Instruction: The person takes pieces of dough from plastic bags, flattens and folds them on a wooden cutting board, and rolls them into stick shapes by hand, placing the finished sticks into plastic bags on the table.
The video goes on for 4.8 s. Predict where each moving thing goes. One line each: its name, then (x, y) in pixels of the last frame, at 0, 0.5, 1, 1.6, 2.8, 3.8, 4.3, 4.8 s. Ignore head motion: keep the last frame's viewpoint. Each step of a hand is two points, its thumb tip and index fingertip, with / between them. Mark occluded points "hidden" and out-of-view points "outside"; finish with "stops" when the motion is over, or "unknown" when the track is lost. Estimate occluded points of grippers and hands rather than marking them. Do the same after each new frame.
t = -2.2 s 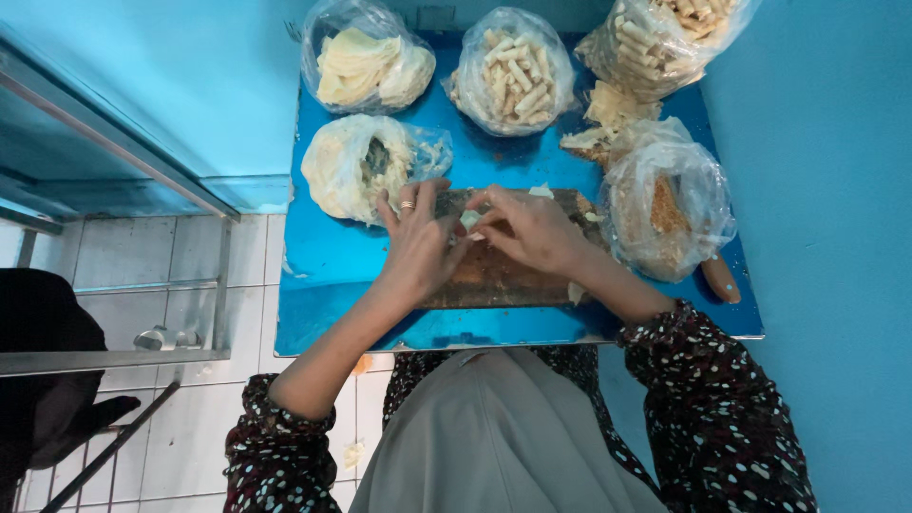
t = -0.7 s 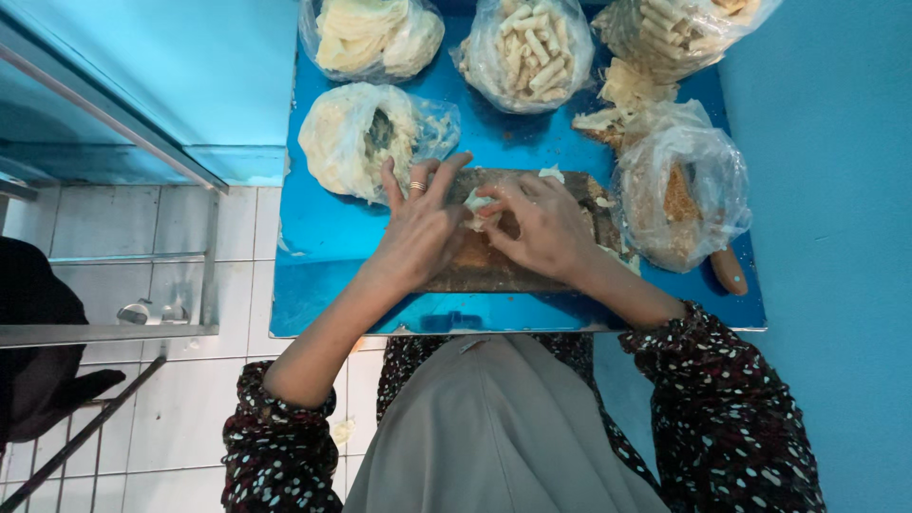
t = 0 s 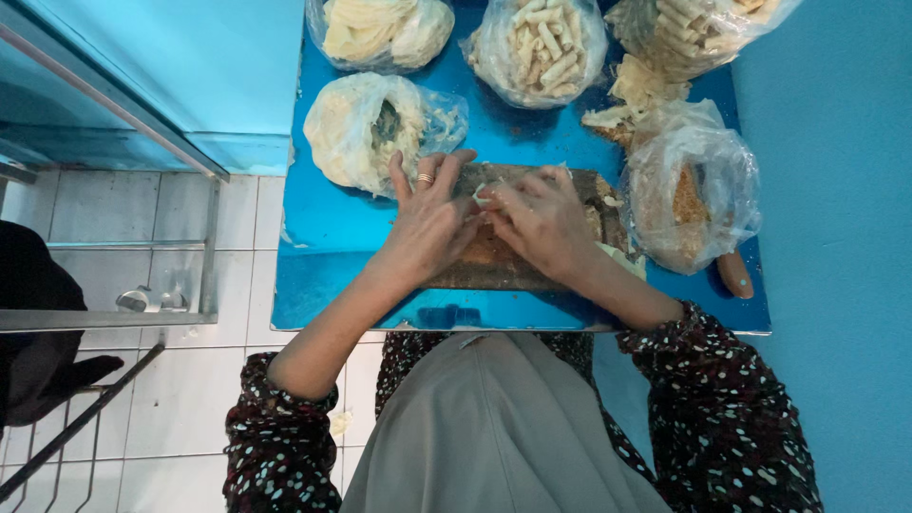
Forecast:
thin dough wrapper (rolled into a stick): (482, 204) (486, 210) (483, 212) (485, 203) (483, 204) (529, 129) hidden hidden
left hand: (476, 225)/(470, 213) (472, 224)/(473, 204) (473, 210)/(468, 205) (481, 210)/(477, 194) (471, 218)/(471, 179) (471, 230)/(479, 209) (449, 249)/(465, 224) (435, 232)/(422, 210)
right hand: (489, 221)/(483, 196) (496, 208)/(502, 192) (490, 223)/(489, 197) (493, 207)/(491, 181) (491, 201)/(496, 188) (537, 136)/(543, 106) (556, 6)/outside (531, 53)/(504, 29)

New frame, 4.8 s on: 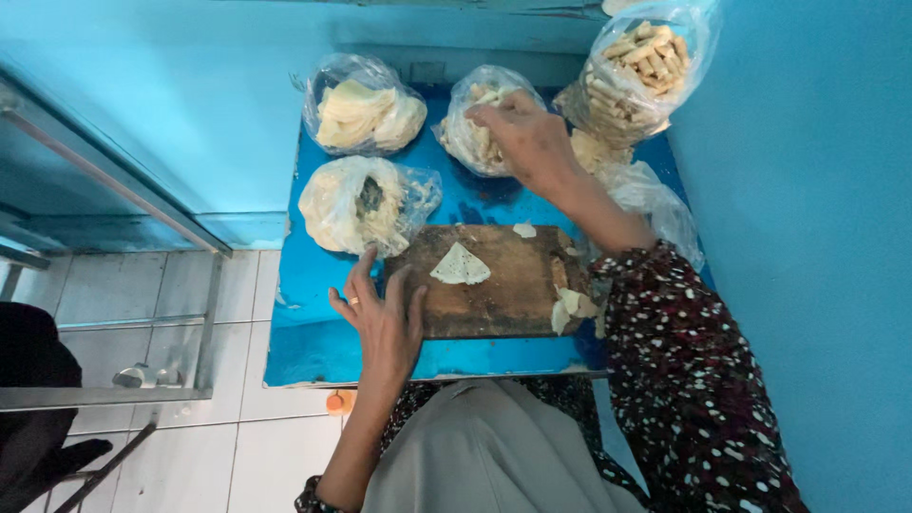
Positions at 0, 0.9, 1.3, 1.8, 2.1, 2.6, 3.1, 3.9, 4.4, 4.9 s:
thin dough wrapper (rolled into a stick): hidden hidden (475, 295) (502, 330) (491, 318) (356, 297) (374, 300) (424, 292) (473, 61) hidden
left hand: (422, 291)/(409, 271) (411, 282)/(396, 260) (471, 304)/(475, 283) (496, 342)/(495, 325) (471, 329)/(469, 320) (352, 310)/(344, 298) (374, 316)/(353, 299) (422, 306)/(416, 294) (478, 48)/(478, 31) (430, 164)/(418, 158)
right hand: (497, 132)/(472, 115) (486, 124)/(488, 78) (492, 309)/(485, 294) (502, 339)/(517, 311) (517, 341)/(537, 284) (428, 231)/(364, 187) (443, 222)/(409, 220) (534, 289)/(511, 255) (630, 345)/(642, 316) (622, 252)/(627, 217)

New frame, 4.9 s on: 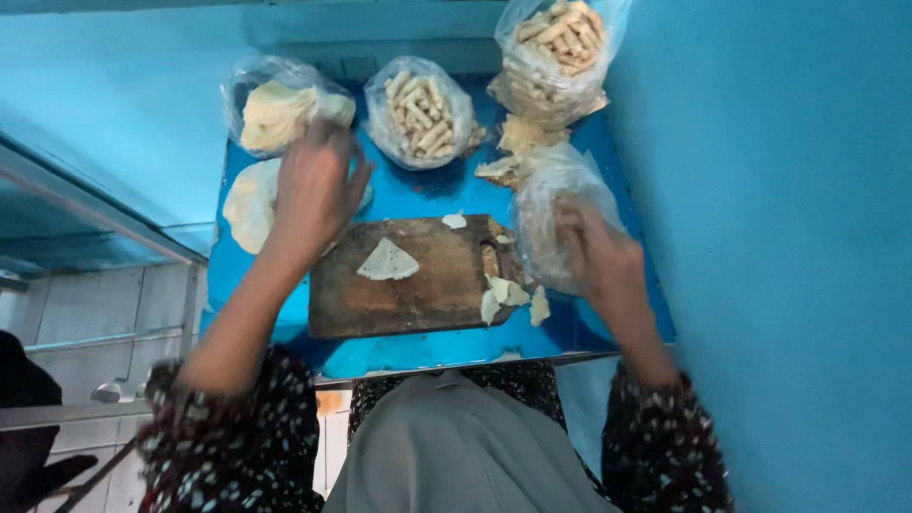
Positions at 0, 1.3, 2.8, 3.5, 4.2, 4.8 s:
left hand: (369, 161)/(357, 156) (396, 269)/(391, 257) (403, 268)/(402, 250) (406, 266)/(402, 255) (406, 252)/(409, 235) (402, 251)/(407, 230)
right hand: (576, 236)/(575, 200) (432, 275)/(406, 248) (423, 271)/(417, 245) (419, 253)/(419, 241) (421, 251)/(415, 234) (421, 249)/(415, 227)

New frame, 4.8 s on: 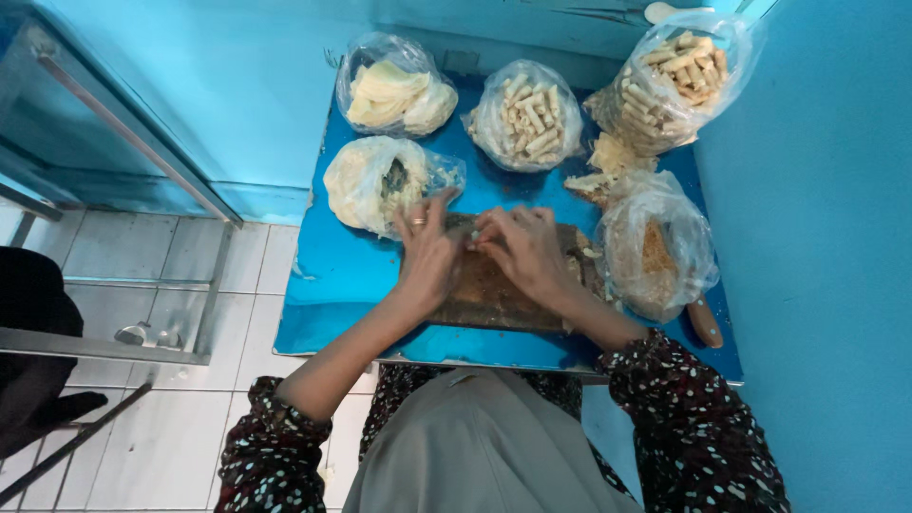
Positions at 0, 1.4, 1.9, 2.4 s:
left hand: (461, 246)/(470, 226) (357, 285)/(333, 259) (368, 288)/(345, 261) (373, 285)/(353, 258)
right hand: (482, 247)/(482, 225) (538, 90)/(560, 52) (433, 45)/(434, 2) (354, 29)/outside

